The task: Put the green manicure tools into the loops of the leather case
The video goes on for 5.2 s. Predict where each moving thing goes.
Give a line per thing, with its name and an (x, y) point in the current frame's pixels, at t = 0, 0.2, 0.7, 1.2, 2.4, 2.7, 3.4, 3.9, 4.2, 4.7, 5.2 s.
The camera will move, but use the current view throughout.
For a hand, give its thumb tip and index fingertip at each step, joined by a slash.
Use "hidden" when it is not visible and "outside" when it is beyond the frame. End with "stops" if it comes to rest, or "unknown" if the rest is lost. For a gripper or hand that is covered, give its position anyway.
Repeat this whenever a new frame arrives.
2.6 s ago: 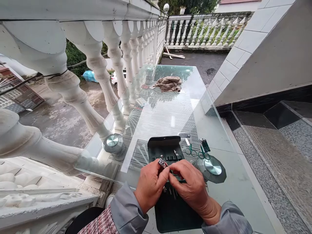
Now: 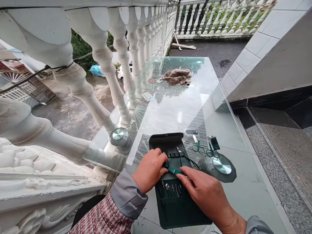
large green nail clipper: (174, 171) (172, 172) (169, 175) (169, 172) (169, 164) (168, 163) (169, 166) (168, 164) (168, 162) (173, 171) (189, 158)
left hand: (164, 168)/(165, 165) (163, 166)/(164, 165) (157, 164)/(165, 162) (157, 164)/(163, 161) (166, 162)/(168, 164) (165, 163)/(167, 166) (160, 157)/(162, 157) (159, 159)/(164, 155) (160, 159)/(165, 151) (163, 158)/(165, 148) (166, 159)/(167, 161)
right hand: (182, 175)/(181, 171) (178, 179)/(176, 172) (171, 182)/(169, 169) (174, 181)/(172, 172) (169, 174)/(177, 179) (168, 175)/(178, 179) (179, 171)/(183, 176) (167, 169)/(169, 171) (170, 172)/(171, 180) (182, 182)/(177, 183) (196, 162)/(191, 159)

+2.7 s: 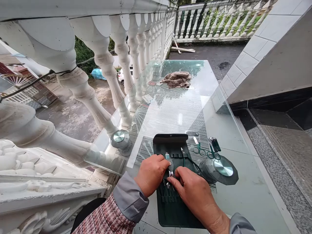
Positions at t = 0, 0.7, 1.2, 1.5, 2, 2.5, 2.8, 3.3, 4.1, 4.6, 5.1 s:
dark green leather case: (178, 180) (177, 180) (177, 180) (177, 180) (179, 181) (181, 180) (182, 183) (178, 186) stops
large green nail clipper: (169, 165) (170, 167) (169, 165) (168, 163) (174, 173) (190, 160) (181, 160) (178, 161) (177, 159) (174, 161) (174, 167)
left hand: (165, 165)/(168, 167) (160, 159)/(163, 159) (160, 161)/(164, 157) (161, 161)/(165, 153) (164, 160)/(166, 150) (166, 161)/(167, 163) (168, 167)/(168, 171) (170, 170)/(169, 174) (169, 166)/(169, 170) (169, 166)/(168, 171) (171, 167)/(173, 165)
right hand: (169, 177)/(179, 181) (180, 173)/(184, 178) (168, 170)/(170, 173) (171, 173)/(172, 181) (183, 184)/(178, 185) (197, 163)/(192, 160) (193, 156)/(186, 156) (185, 154)/(177, 154) (177, 154)/(173, 148) (174, 157)/(170, 153) (183, 155)/(177, 154)

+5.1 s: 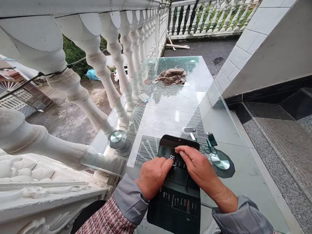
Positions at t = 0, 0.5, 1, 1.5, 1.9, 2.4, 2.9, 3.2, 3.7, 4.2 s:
large green nail clipper: (171, 165) (175, 169) (179, 164) stops
green manicure scissors: (210, 148) (210, 148) (210, 148) (210, 148) (210, 148) (210, 145) (206, 150) (207, 153) (210, 153) (207, 157)
left hand: (168, 165)/(171, 163) (169, 163)/(168, 168) (168, 165)/(168, 167) (175, 171)/(171, 174) (176, 171)/(174, 173) (172, 168)/(170, 170) stops
right hand: (180, 152)/(174, 152) (181, 161)/(172, 154) (187, 155)/(179, 148) (220, 153)/(215, 145) (235, 153)/(232, 146) (212, 150)/(213, 153) (214, 155)/(215, 158) (216, 155)/(217, 161) (218, 157)/(219, 162) (212, 161)/(215, 167)

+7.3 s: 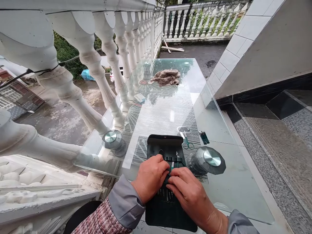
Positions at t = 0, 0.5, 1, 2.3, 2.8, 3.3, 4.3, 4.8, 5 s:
green manicure scissors: (172, 170) (174, 168) (176, 168) (175, 162) stops
medium green nail clipper: (203, 138) (203, 138) (203, 138) (203, 138) (203, 136) (200, 143) (179, 171) (171, 168) (170, 167)
left hand: (165, 169)/(166, 171) (169, 175)/(167, 171) (169, 173)/(165, 175) (172, 170)/(171, 174) (163, 165)/(164, 170) (159, 165)/(161, 161) (170, 170)/(169, 169) (162, 166)/(163, 162) (162, 165)/(163, 161)
right hand: (173, 181)/(169, 185) (177, 174)/(178, 171) (178, 177)/(185, 183) (199, 157)/(197, 155) (200, 137)/(201, 134) (203, 145)/(199, 141) (181, 173)/(179, 170) (177, 175)/(175, 172) (175, 175)/(172, 173)

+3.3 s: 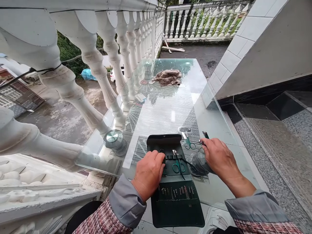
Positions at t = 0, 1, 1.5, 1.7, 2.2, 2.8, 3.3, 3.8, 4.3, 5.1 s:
medium green nail clipper: (202, 143) (182, 171) (173, 167) (172, 167) (172, 165) (172, 161) stops
slim green nail clipper: (206, 135) (206, 135) (206, 135) (206, 135) (206, 135) (206, 135) (206, 135) (203, 137) (204, 148) (201, 143)
left hand: (161, 164)/(163, 161) (172, 169)/(171, 169) (164, 166)/(164, 162) (164, 165)/(164, 161) (164, 166)/(164, 162) (164, 166)/(164, 162) (164, 166)/(164, 162) (159, 162)/(162, 161) (159, 161)/(162, 160) (158, 162)/(159, 159)
right hand: (204, 145)/(200, 141) (184, 173)/(182, 170) (180, 175)/(177, 172) (177, 175)/(174, 173) (175, 171)/(172, 165) (175, 166)/(176, 162) (203, 147)/(201, 140) (202, 144)/(199, 140) (197, 146)/(195, 144) (171, 167)/(169, 169)

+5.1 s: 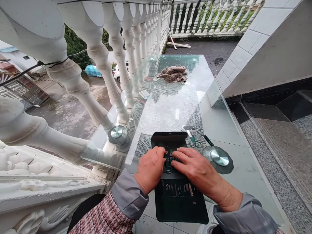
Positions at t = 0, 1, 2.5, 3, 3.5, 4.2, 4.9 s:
medium green nail clipper: (175, 157) (184, 158) (175, 155) (175, 157) stops
slim green nail clipper: (208, 140) (208, 140) (208, 140) (208, 140) (206, 138) (201, 140) (185, 154)
right hand: (177, 164)/(174, 166) (183, 159)/(181, 156) (176, 145)/(171, 146) (177, 149)/(172, 149) (207, 138)/(205, 134) (204, 143)/(198, 135) (186, 152)/(187, 147)

